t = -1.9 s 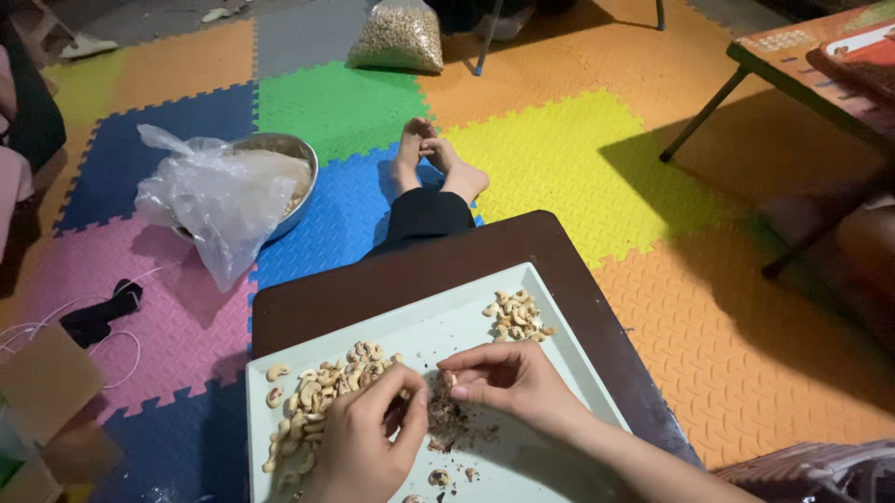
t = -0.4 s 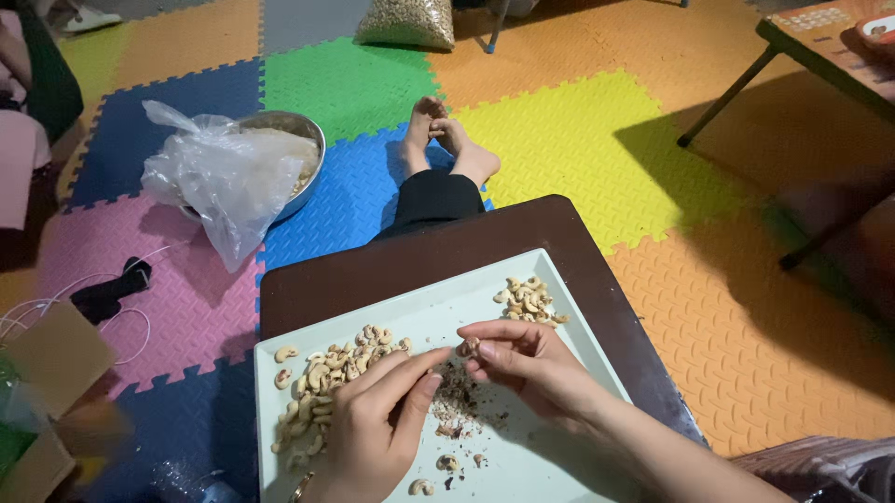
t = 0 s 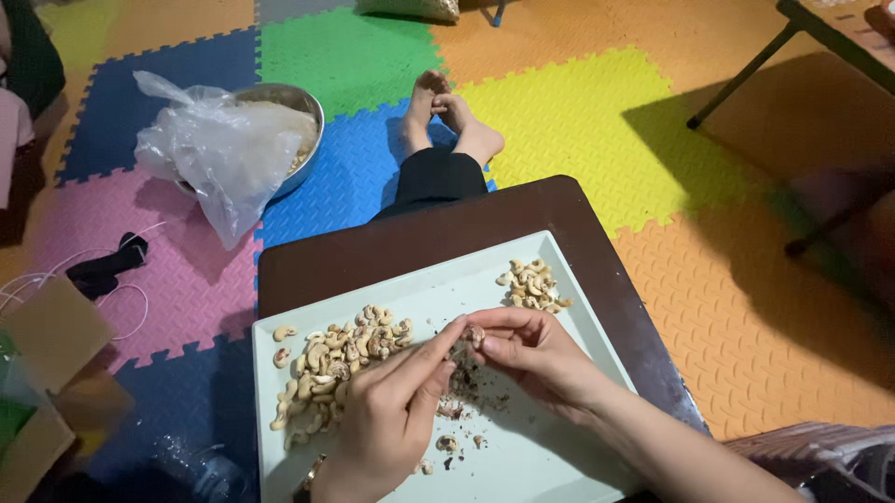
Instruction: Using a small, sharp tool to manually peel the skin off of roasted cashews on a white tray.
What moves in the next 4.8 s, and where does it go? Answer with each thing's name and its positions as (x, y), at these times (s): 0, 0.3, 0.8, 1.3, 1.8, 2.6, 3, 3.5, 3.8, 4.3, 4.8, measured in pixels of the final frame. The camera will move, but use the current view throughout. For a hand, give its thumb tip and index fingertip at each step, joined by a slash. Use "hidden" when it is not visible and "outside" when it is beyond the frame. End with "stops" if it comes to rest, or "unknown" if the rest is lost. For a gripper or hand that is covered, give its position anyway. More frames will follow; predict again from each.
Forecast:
small dark-handled peeling knife: (450, 352) (458, 353) (464, 363) stops
roasted cashew: (474, 335) (477, 338) (479, 352) stops
left hand: (444, 365)/(457, 319) (445, 364)/(461, 318) (455, 367)/(471, 331) (453, 366)/(474, 336) stops
right hand: (484, 348)/(466, 320) (486, 349)/(469, 322) (484, 358)/(470, 337) (482, 365)/(474, 340) (483, 364)/(476, 340) (482, 370)/(469, 334) stops

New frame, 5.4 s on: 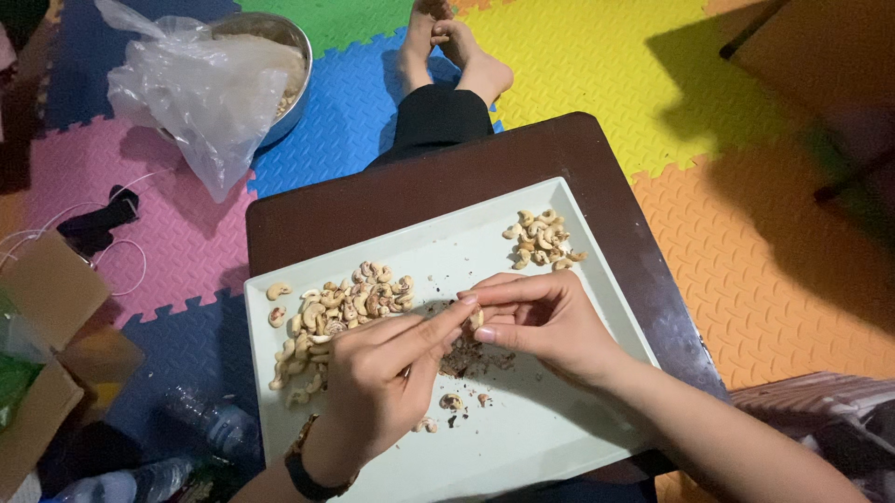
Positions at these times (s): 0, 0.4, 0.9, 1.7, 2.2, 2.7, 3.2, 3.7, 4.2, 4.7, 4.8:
left hand: (444, 329)/(472, 300) (454, 339)/(473, 304) (436, 326)/(466, 302) (445, 333)/(471, 305) (442, 326)/(464, 297) (450, 329)/(469, 299) (434, 328)/(472, 305) (425, 331)/(463, 307) (441, 329)/(470, 305) (430, 330)/(464, 307) (444, 338)/(468, 308)

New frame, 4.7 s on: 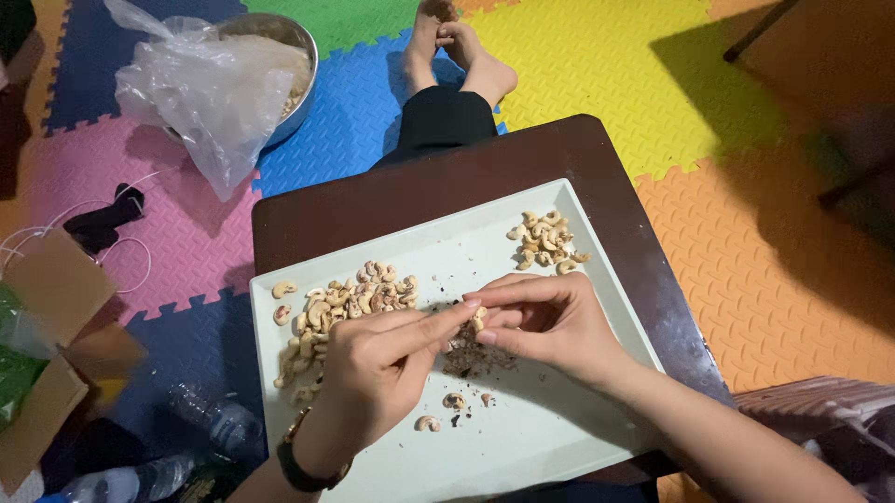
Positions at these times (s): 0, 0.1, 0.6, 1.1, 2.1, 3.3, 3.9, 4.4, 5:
small dark-handled peeling knife: (463, 327) (463, 328) (464, 328) (465, 326) (466, 323) (459, 322) (458, 325) (432, 323) (433, 326)
roasted cashew: (478, 319) (477, 318) (478, 320) (479, 312) (480, 309) (478, 309) (473, 312) (479, 314) (464, 335)
left hand: (437, 328)/(471, 305) (450, 336)/(474, 307) (443, 328)/(474, 303) (444, 333)/(475, 302) (453, 331)/(477, 298) (446, 327)/(470, 296) (439, 324)/(469, 299) (405, 321)/(477, 296) (439, 329)/(449, 311)
right hand: (480, 339)/(470, 301) (481, 340)/(469, 300) (481, 340)/(470, 301) (480, 338)/(471, 298) (482, 334)/(475, 295) (477, 328)/(468, 308) (480, 324)/(459, 312) (485, 312)/(471, 313) (472, 339)/(460, 336)

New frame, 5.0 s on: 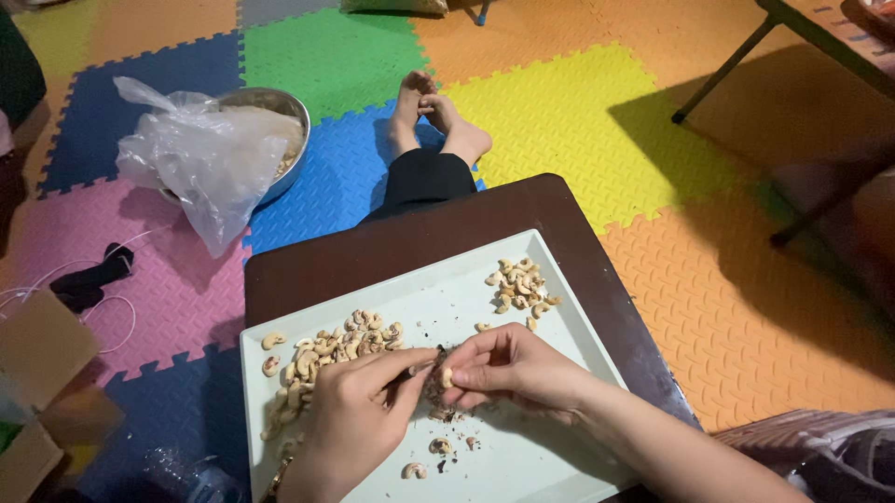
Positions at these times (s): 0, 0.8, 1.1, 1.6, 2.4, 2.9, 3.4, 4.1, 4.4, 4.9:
small dark-handled peeling knife: (417, 369) (402, 380) (420, 358) (435, 359) (447, 359) (450, 360) (450, 360) (443, 362) (447, 361) (451, 363)
roasted cashew: (446, 377) (442, 371) (451, 347) (455, 351) (460, 350) stops
left hand: (422, 371)/(431, 354) (455, 375)/(419, 389) (439, 367)/(435, 355) (425, 371)/(438, 327) (417, 364)/(452, 333) (413, 366)/(454, 334) (401, 368)/(456, 333) (425, 369)/(454, 331) (431, 369)/(456, 335) (417, 366)/(458, 341)
right hand: (454, 381)/(442, 379) (444, 390)/(436, 363) (456, 362)/(444, 335) (465, 364)/(445, 334) (469, 364)/(455, 338) (468, 361)/(455, 338) (466, 363)/(454, 337) (468, 364)/(450, 347) (466, 365)/(455, 350) (466, 364)/(456, 352)

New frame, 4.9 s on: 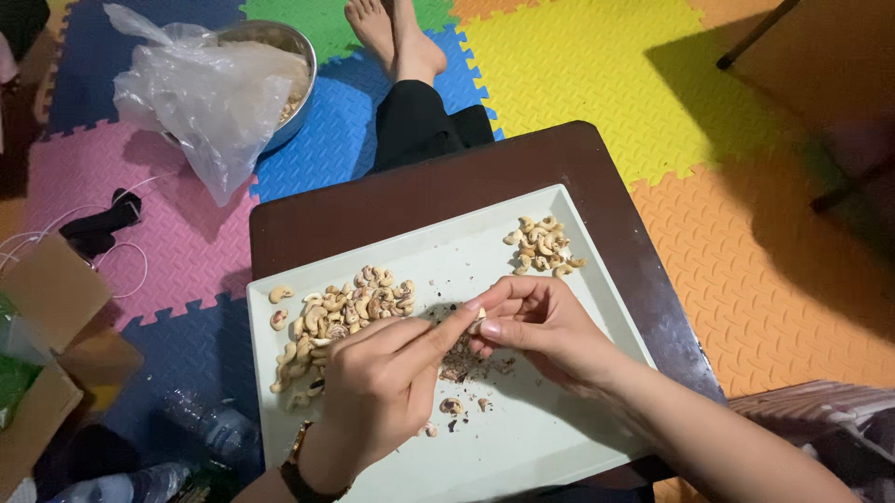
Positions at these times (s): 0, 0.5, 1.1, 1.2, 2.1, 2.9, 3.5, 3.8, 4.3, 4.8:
left hand: (429, 330)/(476, 306) (436, 331)/(474, 303) (419, 338)/(473, 308) (421, 336)/(473, 309) (435, 334)/(465, 299) (445, 340)/(470, 293) (442, 339)/(476, 307) (443, 342)/(477, 313) (440, 346)/(474, 313) (427, 345)/(474, 313)

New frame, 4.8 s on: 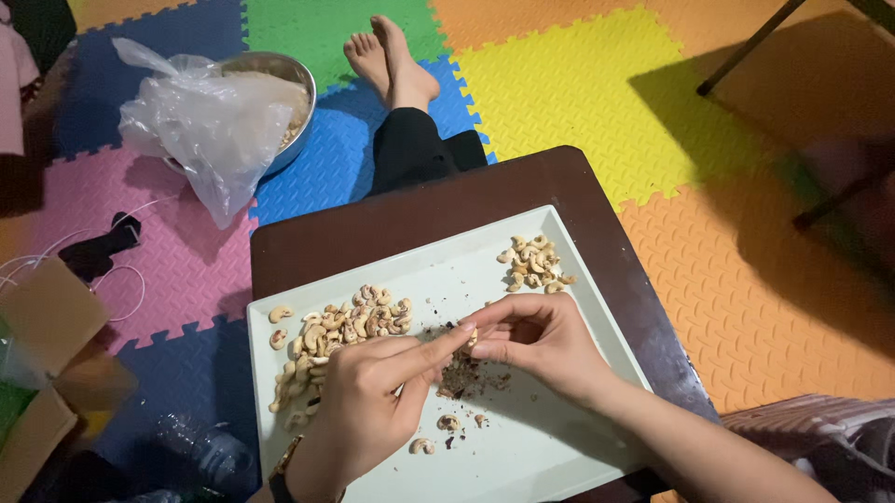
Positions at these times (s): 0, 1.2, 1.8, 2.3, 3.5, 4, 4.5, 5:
small dark-handled peeling knife: (459, 349) (430, 337) (427, 335) (436, 330) (443, 339) stops
left hand: (424, 358)/(468, 327) (415, 345)/(444, 287) (425, 349)/(434, 303) (425, 346)/(441, 300) (436, 352)/(451, 308) stops
right hand: (472, 353)/(467, 325) (462, 349)/(443, 333) (465, 349)/(449, 328) (478, 329)/(458, 312) (474, 336)/(455, 321) (473, 335)/(457, 310) (467, 349)/(456, 327) (468, 333)/(449, 319)

